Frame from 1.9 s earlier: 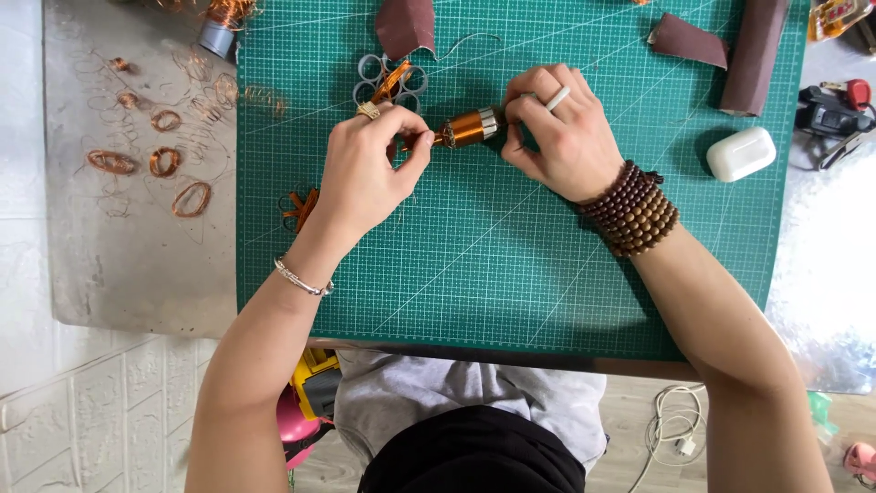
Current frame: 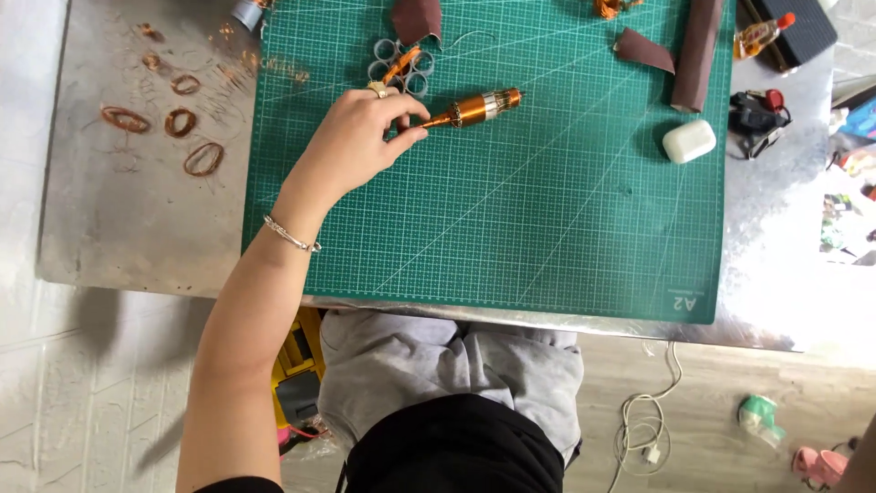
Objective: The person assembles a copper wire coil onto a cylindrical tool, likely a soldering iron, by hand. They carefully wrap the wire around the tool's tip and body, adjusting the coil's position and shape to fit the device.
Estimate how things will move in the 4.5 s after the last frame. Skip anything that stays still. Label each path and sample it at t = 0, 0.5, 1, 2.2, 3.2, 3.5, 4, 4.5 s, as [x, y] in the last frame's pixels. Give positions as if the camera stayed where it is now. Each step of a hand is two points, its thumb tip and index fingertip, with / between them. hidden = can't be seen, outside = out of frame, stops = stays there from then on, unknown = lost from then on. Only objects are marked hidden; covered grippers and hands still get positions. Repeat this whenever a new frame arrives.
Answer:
grey tube spool with star-wound copper wire: [359, 142] [359, 142] [359, 151] [373, 89] [330, 94] [326, 104] [294, 173] [316, 256]
thin copper wire strand: hidden hidden hidden [428, 129] [431, 115] [429, 109] [403, 135] [364, 221]
left hand: [424, 137]/[428, 119] [405, 143]/[399, 122] [376, 180]/[374, 133] [392, 130]/[393, 99] [363, 101]/[372, 83] [367, 122]/[369, 109] [330, 173]/[321, 173] [352, 226]/[363, 228]

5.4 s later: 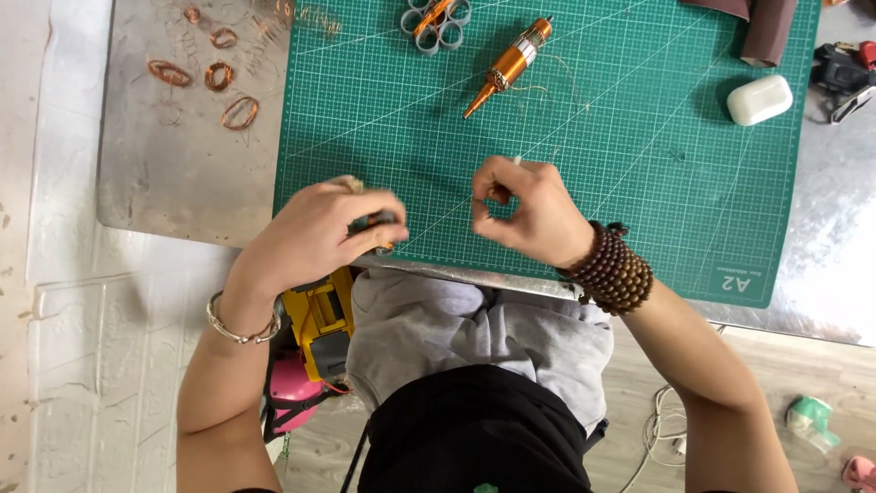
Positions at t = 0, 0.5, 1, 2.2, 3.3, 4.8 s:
copper-wound cylindrical tool: [511, 64] [511, 64] [511, 64] [511, 64] [511, 64] [644, 156]
grey tube spool with star-wound copper wire: [376, 229] [388, 224] [367, 265] [237, 332] [183, 392] [114, 300]
thin copper wire strand: [445, 230] [425, 216] [414, 257] [384, 219] [374, 216] hidden
left hand: [397, 226]/[396, 232] [412, 213]/[416, 224] [394, 261]/[401, 270] [267, 327]/[273, 330] [202, 374]/[208, 383] [134, 259]/[139, 276]
right hand: [475, 207]/[476, 202] [434, 218]/[434, 214] [416, 259]/[414, 260] [489, 117]/[489, 121] [520, 83]/[522, 83] [576, 186]/[592, 219]

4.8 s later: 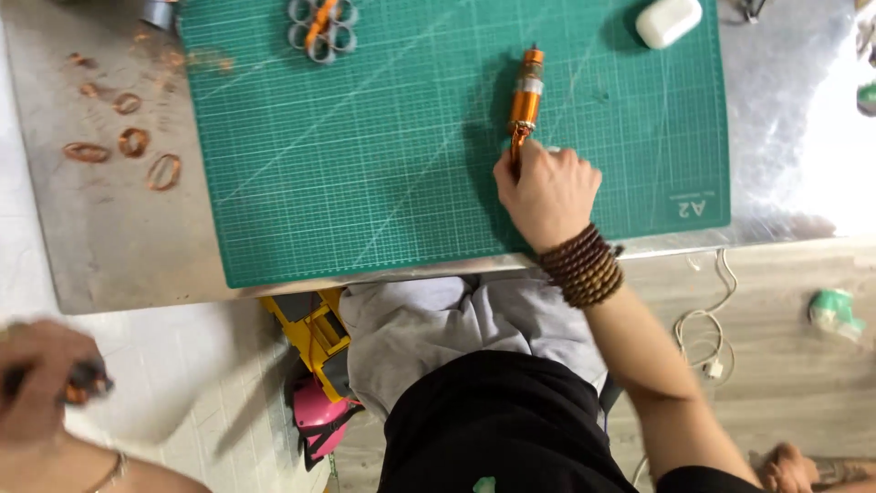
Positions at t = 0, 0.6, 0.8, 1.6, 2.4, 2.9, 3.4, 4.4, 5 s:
copper-wound cylindrical tool: [526, 107] [565, 71] [565, 71] [565, 71] [565, 71] [548, 73] [552, 82] [456, 103] [452, 102]
grey tube spool with star-wound copper wire: [74, 383] [233, 178] [234, 177] [242, 174] [242, 174] [275, 167] [312, 159] [283, 167] [357, 141]
thin copper wire strand: hidden [525, 69] [564, 92] [599, 56] [674, 73] hidden hidden [576, 107] [671, 97]
left hand: [77, 340]/[89, 355] [249, 156]/[247, 155] [261, 130]/[256, 107] [471, 102]/[536, 90] [454, 114]/[447, 114] [485, 104]/[481, 72] [517, 108]/[516, 76] [465, 129]/[461, 102] [462, 127]/[451, 106]
right hand: [502, 150]/[527, 179] [580, 140]/[583, 132] [582, 115]/[581, 94] [623, 57]/[614, 58] [754, 67]/[747, 65] unknown

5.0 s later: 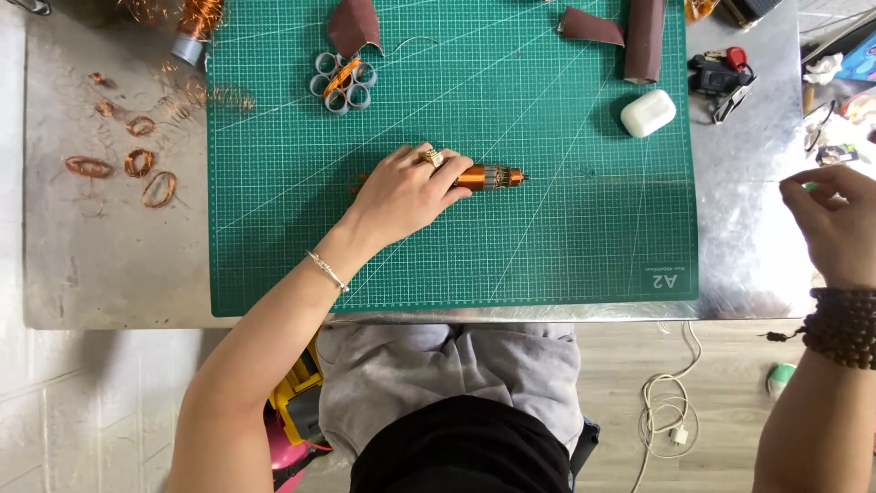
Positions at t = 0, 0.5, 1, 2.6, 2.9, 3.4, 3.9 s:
copper-wound cylindrical tool: [472, 177] [472, 180] [477, 179] [480, 180] [491, 177] stops
thin copper wire strand: [650, 181] [601, 181] [536, 181] hidden hidden [599, 216] [569, 199]
left hand: [467, 189]/[460, 170] [469, 191]/[466, 169] [487, 193]/[488, 169] [483, 197]/[488, 149] [527, 203]/[542, 182] [587, 214]/[567, 224] [555, 193]/[546, 196]
right hand: [783, 182]/[786, 183] [567, 219]/[573, 179] [544, 197]/[541, 197] unknown

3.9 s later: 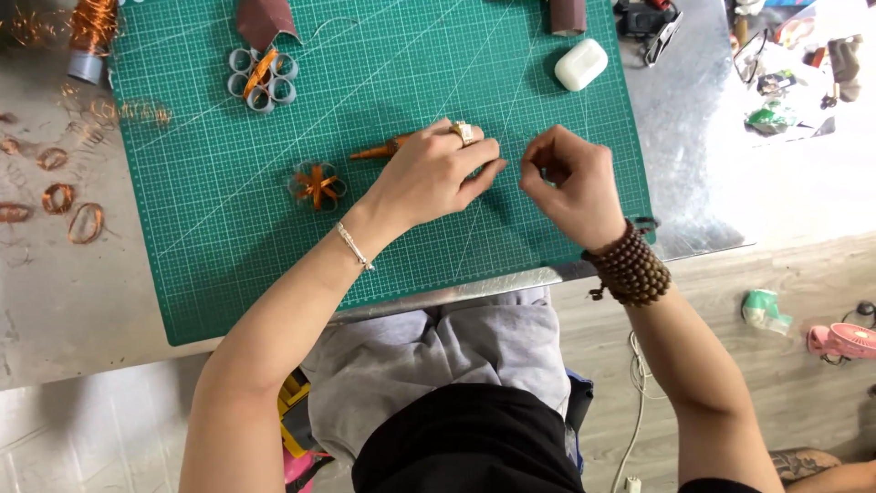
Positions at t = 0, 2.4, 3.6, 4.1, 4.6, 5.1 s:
thin copper wire strand: [515, 164] [505, 164] hidden [495, 156] [455, 167] [438, 162]
left hand: [499, 160]/[491, 165] [504, 171]/[477, 184] [513, 169]/[525, 172] [482, 156]/[497, 152] [402, 173]/[405, 128] [415, 163]/[415, 127]

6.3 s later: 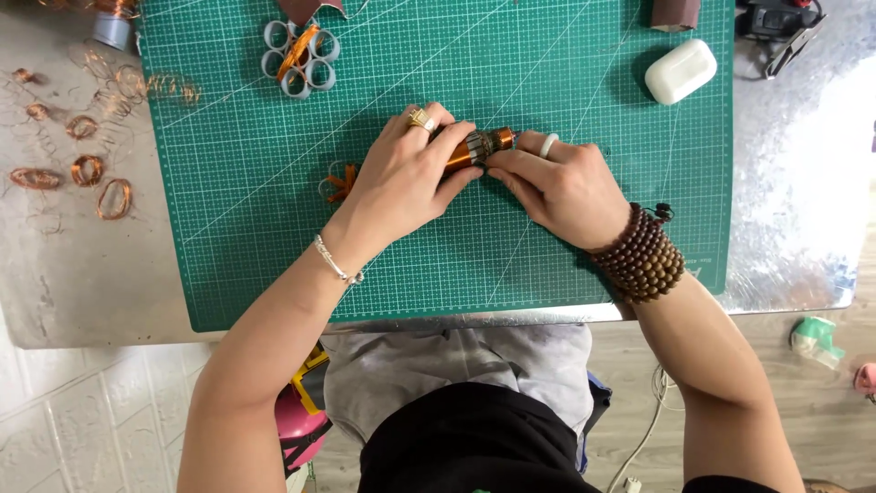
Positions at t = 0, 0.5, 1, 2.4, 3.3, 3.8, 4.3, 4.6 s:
copper-wound cylindrical tool: [460, 155] [459, 155] [455, 160] [441, 167] [446, 162] [452, 155] stops
thin copper wire strand: [489, 166] [493, 162] [503, 176] hidden hidden hidden hidden hidden
left hand: [475, 169]/[470, 136] [475, 168]/[475, 122] [481, 156]/[489, 156] [479, 162]/[486, 125] [471, 169]/[458, 135] [485, 170]/[468, 136] [486, 179]/[458, 141] [486, 183]/[465, 147]
right hand: [495, 164]/[492, 165] [501, 163]/[499, 161] [517, 184]/[514, 185] outside [499, 154]/[492, 134] [498, 158]/[491, 140] [494, 172]/[490, 145] [489, 178]/[492, 144]

